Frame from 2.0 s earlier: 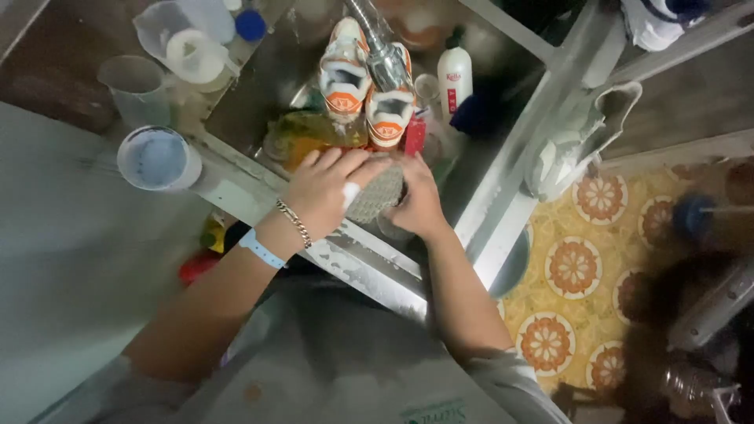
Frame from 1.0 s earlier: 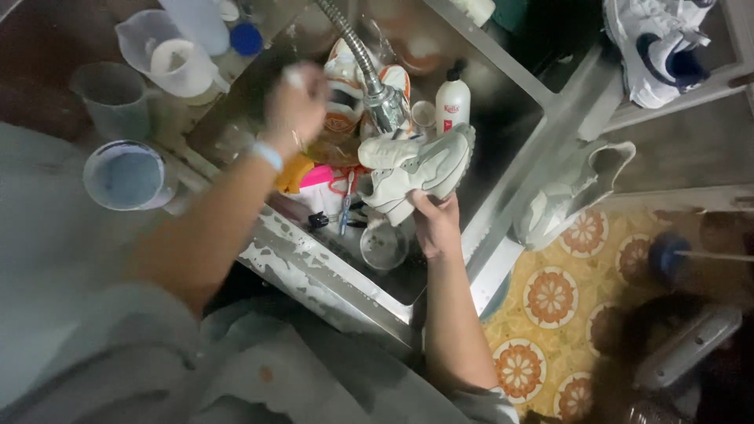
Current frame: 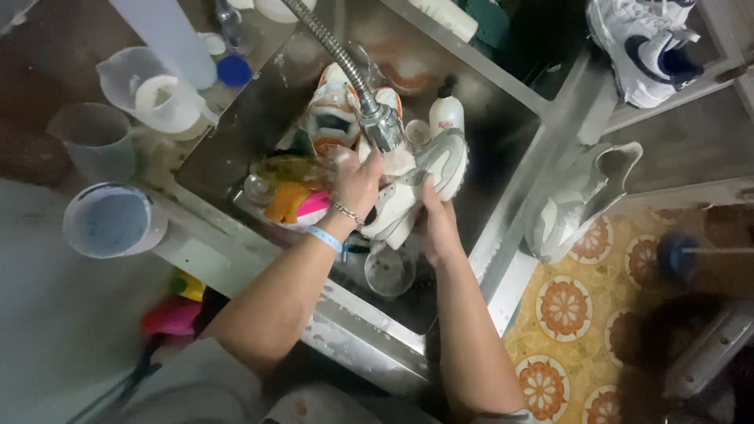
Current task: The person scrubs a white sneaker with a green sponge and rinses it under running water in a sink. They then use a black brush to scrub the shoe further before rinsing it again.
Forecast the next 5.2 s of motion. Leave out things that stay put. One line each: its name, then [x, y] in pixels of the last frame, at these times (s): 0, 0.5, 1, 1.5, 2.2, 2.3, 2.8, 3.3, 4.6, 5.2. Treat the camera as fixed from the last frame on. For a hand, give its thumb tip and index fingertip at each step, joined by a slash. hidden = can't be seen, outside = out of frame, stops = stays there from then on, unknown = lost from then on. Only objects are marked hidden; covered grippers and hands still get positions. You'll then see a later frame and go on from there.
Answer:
white and grey sneaker: [415, 186] [426, 174] [414, 178] [431, 160] [418, 154] [422, 155] [432, 152] [465, 152] [377, 214] [377, 214]
white insole: hidden hidden hidden hidden hidden hidden hidden [379, 170] [390, 106] [388, 110]
green scrub brush: hidden hidden hidden hidden hidden hidden hidden [419, 218] [439, 199] [450, 179]
left hand: [380, 159]/[379, 168] [397, 185]/[398, 171] [379, 197]/[384, 188] [406, 185]/[402, 180] [380, 179]/[384, 169] [387, 182]/[387, 173] [390, 162]/[390, 158] [374, 158]/[371, 155] [369, 154]/[379, 122] [360, 135]/[369, 119]
right hand: [421, 152]/[432, 171] [438, 146]/[447, 163] [419, 157]/[444, 167] [438, 151]/[458, 155] [420, 152]/[455, 157] [429, 153]/[456, 160] [437, 145]/[470, 147] [478, 151]/[505, 163] [433, 232]/[435, 224] [461, 184]/[459, 182]

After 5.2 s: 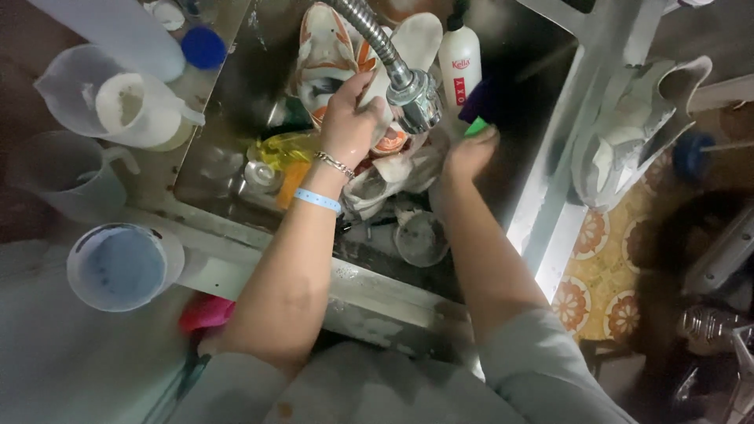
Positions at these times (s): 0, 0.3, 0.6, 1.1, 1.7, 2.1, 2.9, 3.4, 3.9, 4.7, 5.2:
white insole: [403, 61] [400, 87] [409, 167] [378, 247] [407, 258] [409, 270] [417, 267] [419, 274] [416, 270] [414, 262] [414, 255]
green scrub brush: [476, 127] [435, 203] [439, 212] [446, 231] [445, 303] [415, 336] [413, 328] [420, 324] [423, 318] [422, 320] [422, 311]
left hand: [375, 99]/[380, 77] [390, 127]/[407, 87] [395, 203]/[375, 140] [376, 296]/[369, 242] [415, 308]/[399, 253] [411, 318]/[402, 256] [413, 323]/[410, 266] [415, 324]/[412, 270] [417, 322]/[420, 273] [411, 319]/[413, 267] [404, 312]/[404, 265]
right hand: [487, 130]/[482, 127] [442, 217]/[448, 202] [413, 245]/[410, 223] [449, 239]/[454, 223] [423, 311]/[428, 293] [409, 330]/[409, 308] [403, 333]/[405, 306] [416, 332]/[411, 308] [415, 327]/[414, 304] [419, 321]/[422, 302] [413, 314]/[420, 296]

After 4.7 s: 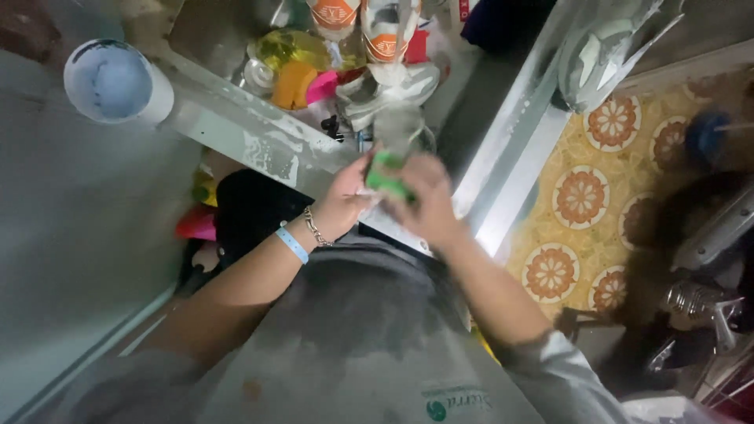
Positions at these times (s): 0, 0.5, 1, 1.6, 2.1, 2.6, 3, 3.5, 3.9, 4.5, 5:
white insole: [391, 145] [393, 143] [392, 148] [390, 146] [388, 145] [397, 121] [376, 161] [302, 165] [324, 165] [377, 146] [378, 143]
green scrub brush: [386, 175] [388, 170] [410, 158] [382, 181] [394, 160] [440, 149] [430, 162] [408, 149] [395, 142] [398, 157] [403, 166]
left hand: [383, 200]/[390, 150] [378, 199]/[383, 152] [372, 202]/[384, 153] [370, 198]/[384, 146] [373, 199]/[381, 152] [379, 200]/[385, 139] [359, 136]/[342, 104] [288, 202]/[257, 166] [316, 216]/[310, 172] [370, 195]/[364, 143] [369, 197]/[360, 141]
right hand: [386, 185]/[391, 171] [383, 182]/[391, 167] [389, 179]/[397, 162] [378, 187]/[387, 172] [380, 173]/[387, 162] [402, 164]/[443, 132] [403, 198]/[425, 133] [404, 155]/[406, 151] [402, 161]/[394, 130] [383, 180]/[392, 166] [381, 192]/[387, 177]

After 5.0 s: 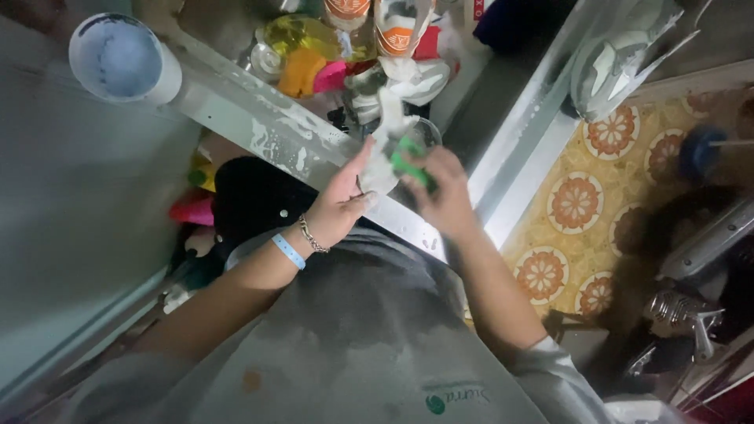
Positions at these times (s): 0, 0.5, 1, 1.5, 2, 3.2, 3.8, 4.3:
white insole: [386, 139] [389, 137] [391, 141] [390, 143] [392, 151] [389, 163] [393, 149] [395, 148]
green scrub brush: [411, 165] [394, 167] [386, 173] [381, 173] [375, 181] [407, 163] [382, 199] [381, 196]
left hand: [374, 194]/[368, 137] [369, 198]/[376, 142] [371, 198]/[376, 142] [371, 199]/[366, 140] [376, 202]/[385, 158] [373, 199]/[371, 135] [390, 201]/[375, 143] [384, 200]/[372, 143]
right hand: [388, 189]/[394, 174] [382, 194]/[384, 174] [375, 199]/[373, 180] [375, 193]/[372, 178] [370, 194]/[372, 180] [386, 187]/[389, 172] [377, 206]/[386, 192] [376, 202]/[388, 191]

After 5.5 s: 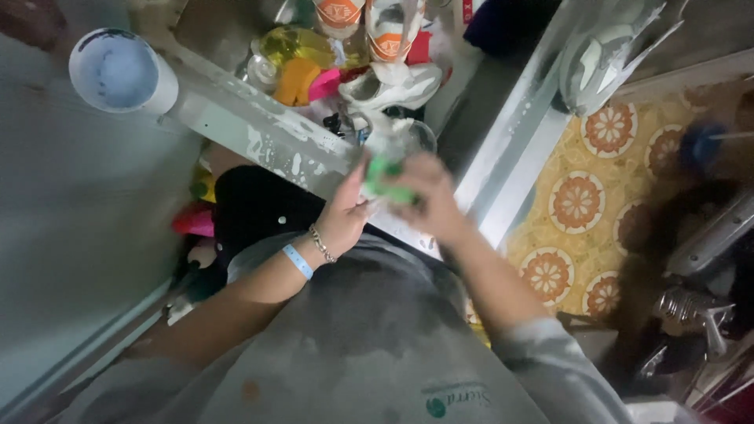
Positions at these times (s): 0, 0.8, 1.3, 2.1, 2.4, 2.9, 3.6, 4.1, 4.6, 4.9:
white insole: [386, 153] [394, 156] [395, 156] [373, 182] [374, 183] [371, 181] [374, 181] [374, 181] stops
green scrub brush: [388, 180] [376, 199] [375, 203] [393, 172] [383, 190] [391, 182] [405, 171] [413, 164] [377, 188] [393, 177]
left hand: [382, 199]/[377, 151] [382, 206]/[384, 159] [382, 205]/[386, 161] [364, 211]/[354, 180] [363, 213]/[354, 179] [366, 213]/[354, 181] [362, 211]/[352, 181] [359, 209]/[348, 179] [382, 203]/[377, 182] [377, 207]/[376, 183]
right hand: [385, 195]/[386, 184] [378, 207]/[374, 193] [375, 209]/[374, 194] [379, 189]/[390, 178] [380, 203]/[383, 189] [386, 198]/[388, 187] [390, 206]/[387, 191] [406, 184]/[405, 172] [372, 198]/[375, 190] [375, 195]/[381, 183]

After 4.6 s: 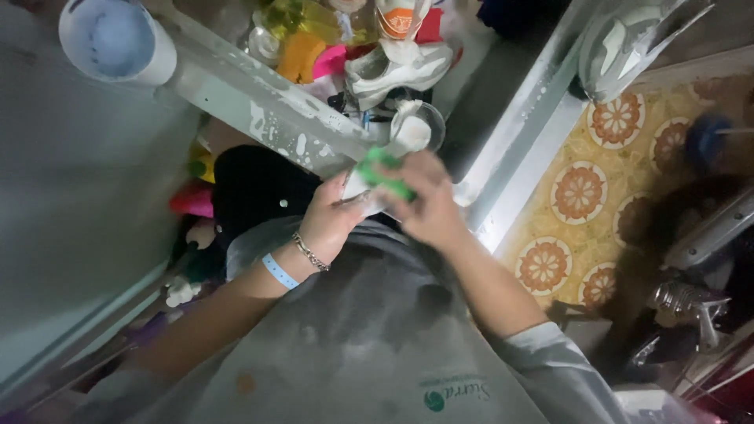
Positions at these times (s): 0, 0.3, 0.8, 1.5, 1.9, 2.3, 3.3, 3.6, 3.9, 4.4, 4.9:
white insole: [386, 163] [385, 168] [388, 164] [390, 154] [384, 180] [375, 179] [372, 149] [397, 131] stops
green scrub brush: [384, 173] [401, 161] [391, 169] [366, 195] [411, 164] [436, 126] [433, 107] [393, 153] [390, 159] [404, 142] [398, 144]
left hand: [388, 188]/[383, 166] [383, 193]/[382, 167] [386, 197]/[389, 171] [379, 196]/[389, 168] [367, 207]/[367, 180] [348, 206]/[343, 181] [360, 196]/[356, 147] [392, 178]/[386, 127] [393, 177]/[393, 127] [390, 179]/[390, 131] [392, 184]/[392, 140]
right hand: [379, 183]/[383, 174] [382, 180]/[389, 167] [376, 186]/[380, 174] [370, 200]/[370, 184] [400, 180]/[405, 170] [423, 144]/[428, 129] [441, 126]/[431, 97] [403, 124]/[408, 143] [396, 126]/[403, 143] [402, 118]/[404, 133] [390, 120]/[394, 137]

